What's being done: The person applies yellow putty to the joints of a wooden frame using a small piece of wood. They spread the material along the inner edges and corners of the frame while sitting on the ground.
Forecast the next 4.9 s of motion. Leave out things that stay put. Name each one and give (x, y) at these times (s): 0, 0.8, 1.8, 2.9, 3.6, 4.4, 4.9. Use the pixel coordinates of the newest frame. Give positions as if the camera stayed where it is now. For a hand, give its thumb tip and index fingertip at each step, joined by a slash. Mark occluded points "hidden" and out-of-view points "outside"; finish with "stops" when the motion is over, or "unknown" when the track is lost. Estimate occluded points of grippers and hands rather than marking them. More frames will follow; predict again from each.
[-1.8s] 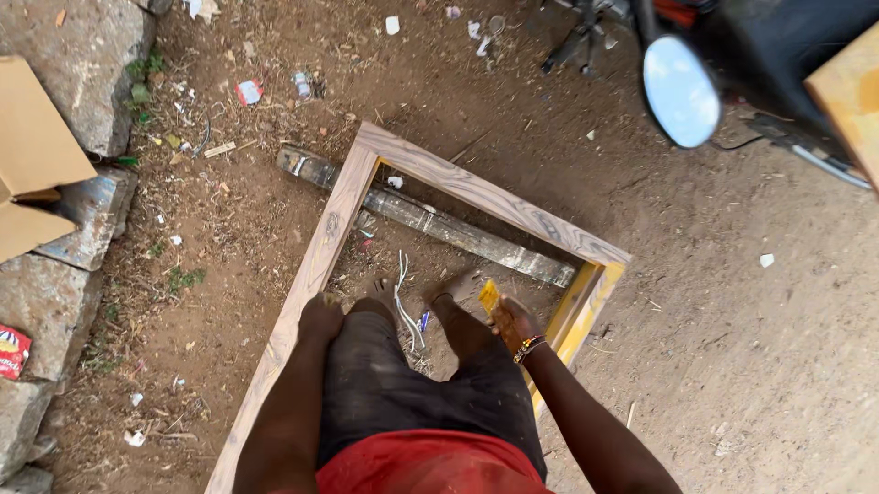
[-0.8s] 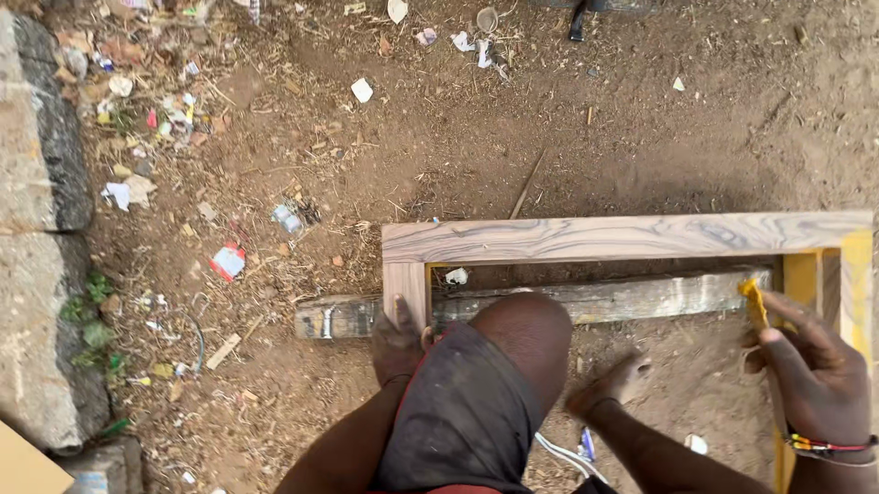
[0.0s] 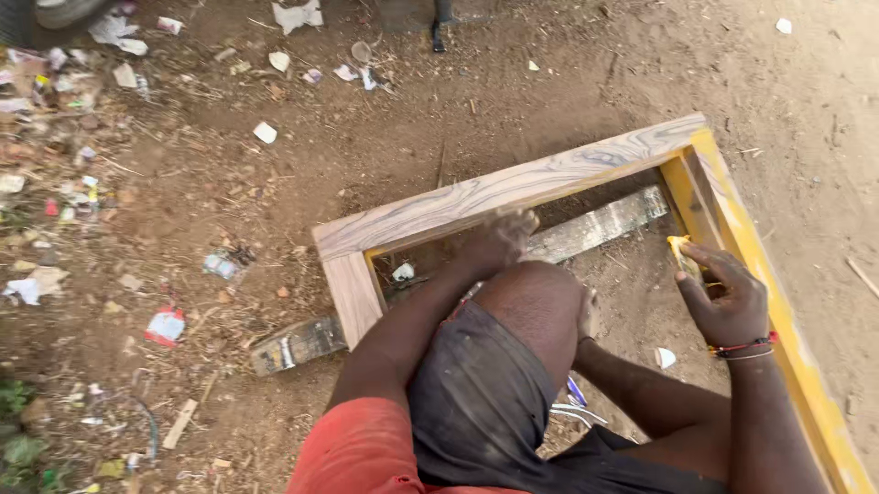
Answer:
small flat putty scraper with yellow tip: (684, 261) (680, 259) (405, 247) (385, 264) (435, 248) (391, 243) (360, 243)
left hand: (529, 252)/(531, 213) (453, 233)/(444, 188) (361, 147)/(338, 125) (348, 133)/(331, 118) (371, 148)/(353, 129) (381, 157)/(363, 133) (378, 154)/(361, 132)
right hand: (683, 274)/(689, 246) (669, 272)/(679, 252) (395, 256)/(402, 239) (363, 235)/(381, 243) (441, 226)/(424, 228) (392, 268)/(390, 244) (374, 251)/(370, 245)

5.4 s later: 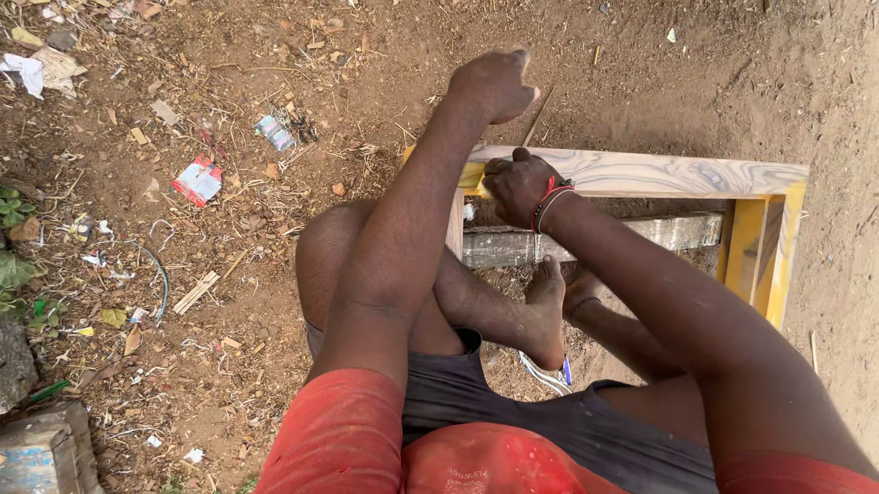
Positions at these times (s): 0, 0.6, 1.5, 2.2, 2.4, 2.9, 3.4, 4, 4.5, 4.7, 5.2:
small flat putty scraper with yellow tip: (488, 185) (544, 203) (590, 234) (499, 168) (501, 169) (529, 172) (560, 171) (544, 175) (479, 162) (588, 184) (718, 267)
left hand: (531, 93)/(518, 51) (472, 167)/(475, 102) (567, 118)/(567, 64) (533, 88)/(513, 57) (536, 90)/(517, 67) (533, 100)/(515, 75) (536, 100)/(518, 73) (535, 80)/(518, 51) (497, 53)/(491, 49) (467, 139)/(457, 129) (509, 198)/(492, 136)
right hand: (505, 200)/(499, 191) (541, 212)/(544, 198) (588, 251)/(584, 224) (492, 175)/(504, 152) (496, 177)/(504, 160) (527, 175)/(532, 161) (559, 174)/(564, 166) (551, 173)/(552, 162) (484, 157)/(483, 154) (596, 156)/(583, 164) (742, 242)/(724, 234)

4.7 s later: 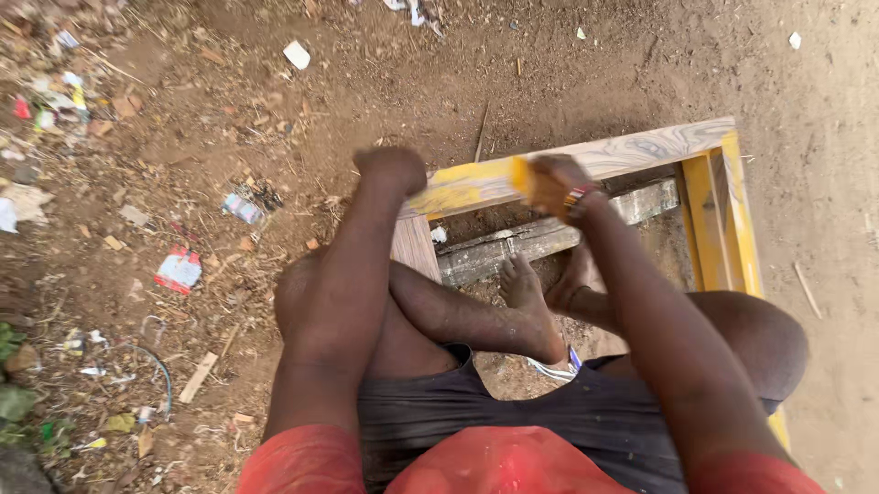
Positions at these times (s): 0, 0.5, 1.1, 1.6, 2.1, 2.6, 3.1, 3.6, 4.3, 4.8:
small flat putty scraper with yellow tip: (536, 184) (672, 226) (675, 225) (673, 221) (668, 209) (710, 233) (626, 273) (521, 185) (515, 192) (523, 197)
left hand: (417, 173)/(406, 166) (470, 214)/(439, 164) (500, 204)/(475, 158) (570, 196)/(553, 147) (438, 188)/(402, 178) (518, 167)/(508, 160) (622, 94)/(590, 116) (496, 142)/(494, 135) (499, 124)/(500, 115) (487, 134)/(493, 115)
right hand: (535, 158)/(526, 167) (684, 199)/(668, 196) (682, 203)/(666, 192) (679, 201)/(668, 193) (676, 194)/(663, 185) (721, 214)/(700, 198) (626, 255)/(611, 242) (521, 195)/(522, 174) (509, 178)/(517, 183) (521, 209)/(523, 187)

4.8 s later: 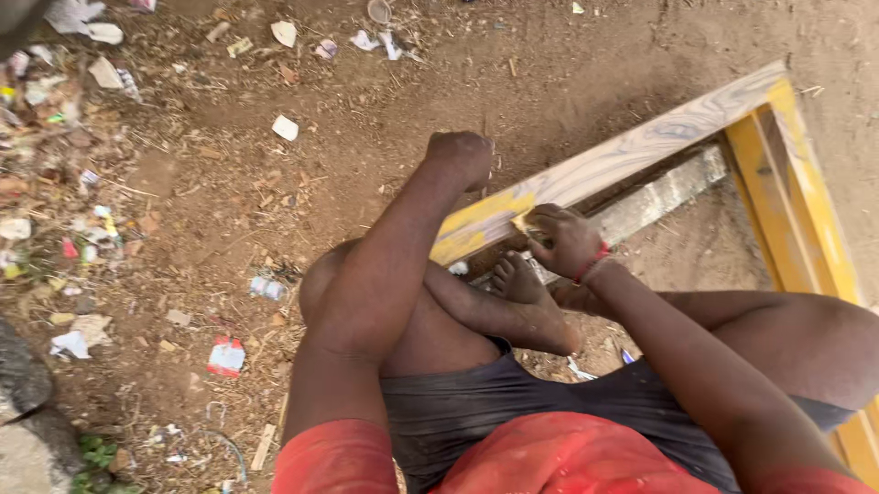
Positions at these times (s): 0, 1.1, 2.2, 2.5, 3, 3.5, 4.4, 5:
small flat putty scraper with yellow tip: (530, 229) (633, 258) (700, 206) (758, 208) (709, 192) (635, 189) (643, 152) (677, 132)
left hand: (479, 175)/(484, 151) (507, 206)/(523, 183) (607, 213)/(635, 198) (632, 188)/(634, 150) (620, 147)/(635, 110) (591, 154)/(597, 157) (582, 161)/(587, 159) (575, 165)/(585, 161)
right hand: (530, 243)/(529, 219) (633, 256)/(623, 251) (709, 191)/(698, 180) (772, 192)/(761, 179) (728, 178)/(700, 167) (658, 169)/(629, 167) (651, 166)/(646, 152) (676, 135)/(674, 135)

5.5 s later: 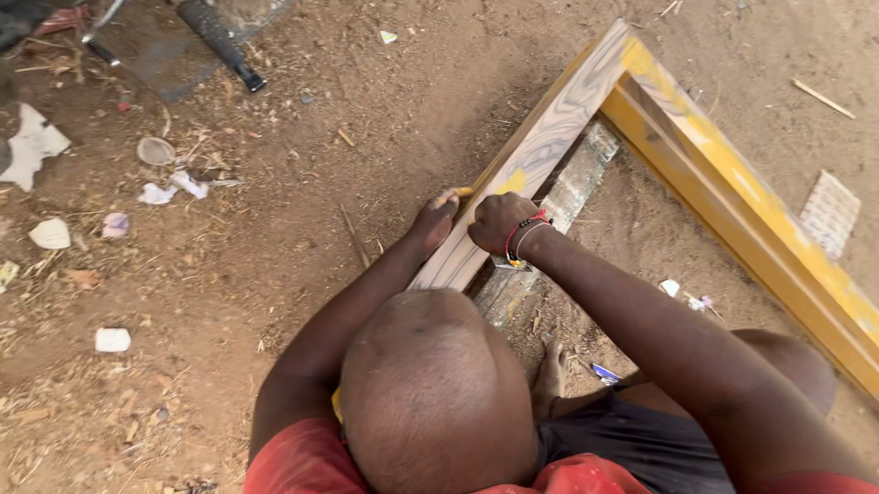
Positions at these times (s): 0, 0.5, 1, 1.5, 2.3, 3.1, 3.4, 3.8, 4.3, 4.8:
small flat putty scraper with yellow tip: (497, 255) (509, 223) (497, 220) (511, 199) (521, 169) (553, 245) (597, 272) (587, 262) (588, 262) (580, 255)
left hand: (456, 197)/(470, 192) (458, 207)/(470, 197) (465, 215)/(475, 203) (468, 214)/(477, 205) (458, 213)/(470, 204) (506, 170)/(494, 155) (504, 172)/(495, 163) (460, 204)/(456, 202) (439, 304)/(422, 254) (513, 204)/(499, 152)
right hand: (472, 230)/(485, 233) (510, 233)/(502, 209) (500, 229)/(491, 208) (514, 210)/(505, 189) (518, 166)/(522, 165) (557, 244)/(547, 243) (601, 266)/(588, 261) (595, 264)/(581, 256) (594, 266)/(583, 256) (587, 264)/(580, 251)

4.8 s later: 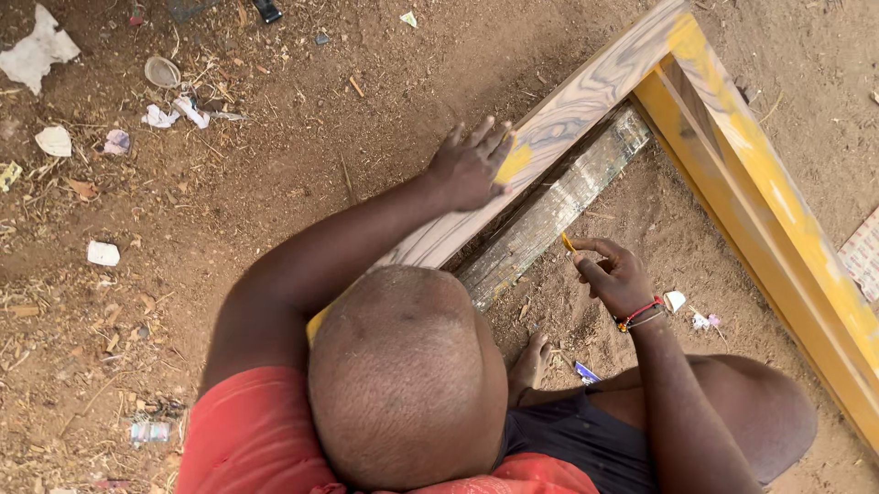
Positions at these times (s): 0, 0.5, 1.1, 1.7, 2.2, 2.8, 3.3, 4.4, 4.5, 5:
small flat putty scraper with yellow tip: (573, 250) (545, 243) (516, 185) (484, 231) (482, 230) (470, 214) (553, 232) (497, 243) (509, 210) (467, 226)
left hand: (509, 184)/(505, 125) (447, 185)/(452, 182) (429, 183)/(441, 188) (428, 186)/(440, 192) (433, 202)/(440, 193) (428, 186)/(435, 204) (452, 203)/(452, 150) (450, 197)/(423, 169) (449, 192)/(426, 166) (465, 159)/(453, 146)
right hand: (577, 260)/(574, 246) (549, 252)/(541, 233) (504, 191)/(514, 192) (479, 228)/(470, 226) (487, 242)/(484, 223) (470, 218)/(485, 222) (554, 239)/(559, 239) (499, 248)/(498, 226) (506, 217)/(506, 200) (461, 241)/(475, 243)

